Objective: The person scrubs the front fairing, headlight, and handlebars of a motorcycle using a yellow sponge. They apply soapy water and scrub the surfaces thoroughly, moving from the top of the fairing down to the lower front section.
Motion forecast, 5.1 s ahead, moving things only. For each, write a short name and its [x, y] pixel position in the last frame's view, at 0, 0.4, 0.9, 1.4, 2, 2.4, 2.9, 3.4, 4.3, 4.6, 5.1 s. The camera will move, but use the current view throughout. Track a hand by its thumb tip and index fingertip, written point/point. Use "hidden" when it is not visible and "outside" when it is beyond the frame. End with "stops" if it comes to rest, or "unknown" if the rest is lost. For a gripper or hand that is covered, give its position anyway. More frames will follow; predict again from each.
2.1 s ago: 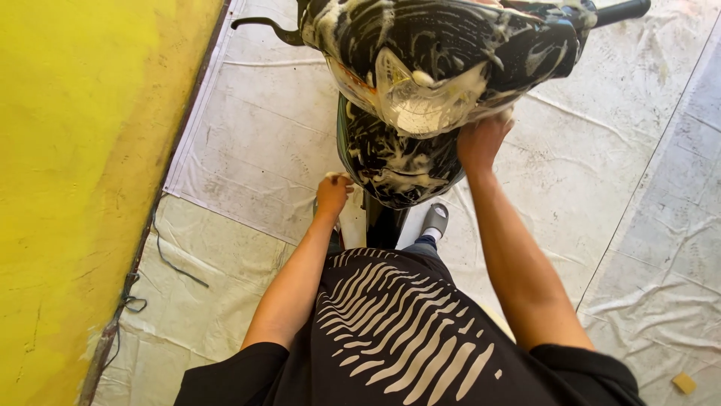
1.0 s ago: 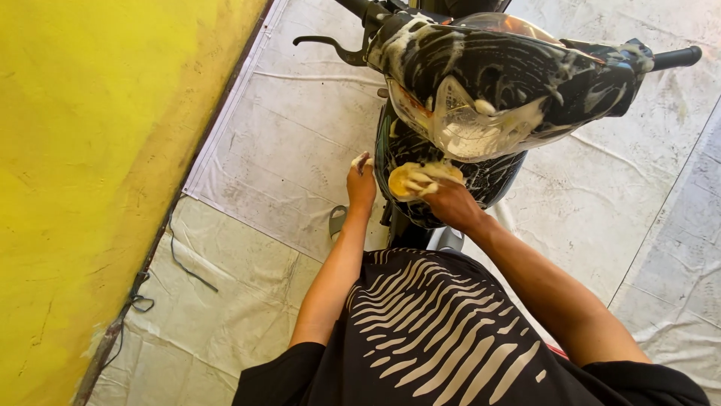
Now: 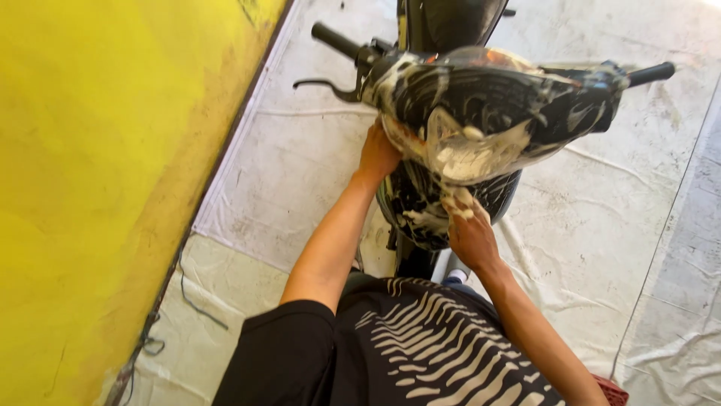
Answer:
soapy yellow sponge: [405, 172] [402, 160] [389, 173] [377, 183] [377, 168] [373, 192] [400, 234] [364, 190] [414, 190] [372, 187] [392, 217]
left hand: [405, 135]/[399, 105] [400, 162]/[397, 132] [393, 145]/[389, 118] [374, 191]/[363, 166] [382, 186]/[376, 160] [380, 212]/[374, 202] [396, 232]/[386, 230] [373, 209]/[367, 204] [410, 193]/[404, 176] [366, 194]/[363, 184] [389, 223]/[382, 206]
right hand: [448, 219]/[446, 203] [416, 211]/[413, 202] [407, 216]/[424, 179] [395, 218]/[407, 184] [403, 215]/[412, 196] [407, 213]/[415, 194] [415, 216]/[420, 193] [434, 209]/[440, 192] [444, 205]/[445, 197] [457, 206]/[454, 198] [451, 207]/[447, 199]

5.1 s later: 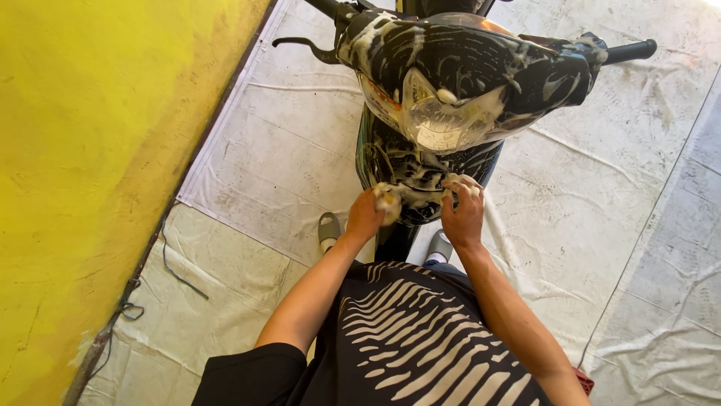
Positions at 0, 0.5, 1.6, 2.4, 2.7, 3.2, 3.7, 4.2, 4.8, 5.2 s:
soapy yellow sponge: [388, 204] [359, 169] [474, 172] [461, 182] [448, 181] [474, 168] [468, 174] [449, 179] [511, 180] [449, 178]
left hand: [384, 209]/[378, 193] [355, 176]/[344, 157] [409, 204]/[407, 173] [419, 207]/[414, 162] [420, 214]/[419, 172] [419, 208]/[417, 177] [414, 201]/[417, 185] [390, 195]/[390, 192] [386, 183]/[384, 179] [407, 211]/[407, 181]
right hand: [446, 195]/[442, 186] [394, 203]/[401, 199] [483, 171]/[488, 156] [457, 199]/[462, 173] [442, 195]/[451, 164] [462, 158]/[483, 129] [474, 162]/[503, 144] [446, 187]/[451, 164] [506, 188]/[520, 172] [450, 172]/[456, 161]

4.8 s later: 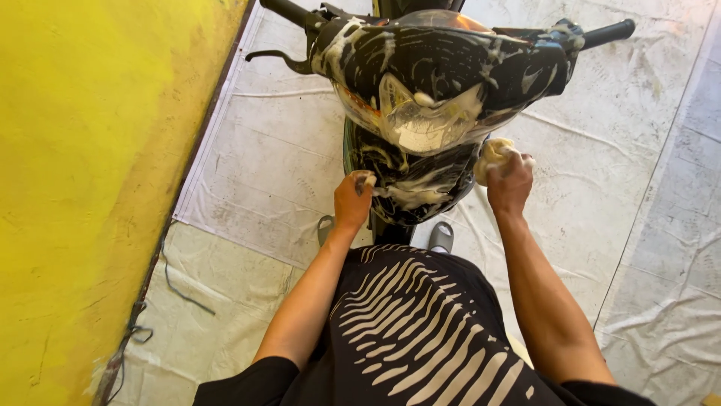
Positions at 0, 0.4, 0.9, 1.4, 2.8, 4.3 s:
soapy yellow sponge: [495, 161] [433, 167] [420, 174] hidden [465, 189] [445, 199]
left hand: [371, 179]/[368, 175] [394, 204]/[391, 175] [404, 189]/[398, 160] [411, 187]/[406, 150] [410, 188]/[404, 152] [362, 179]/[368, 185]
right hand: [491, 170]/[502, 153] [433, 160]/[439, 150] [421, 187]/[412, 172] [431, 179]/[430, 168] [455, 193]/[464, 182] [443, 206]/[449, 191]

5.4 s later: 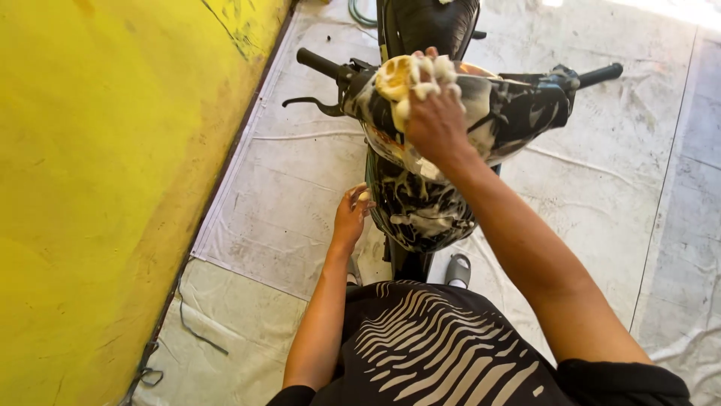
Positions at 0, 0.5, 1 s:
soapy yellow sponge: [406, 81] [368, 130] [437, 131]
left hand: [366, 194]/[365, 187] [361, 187]/[356, 178] [379, 168]/[371, 151]
right hand: [406, 112]/[413, 85] [380, 152]/[372, 150] [437, 156]/[439, 143]

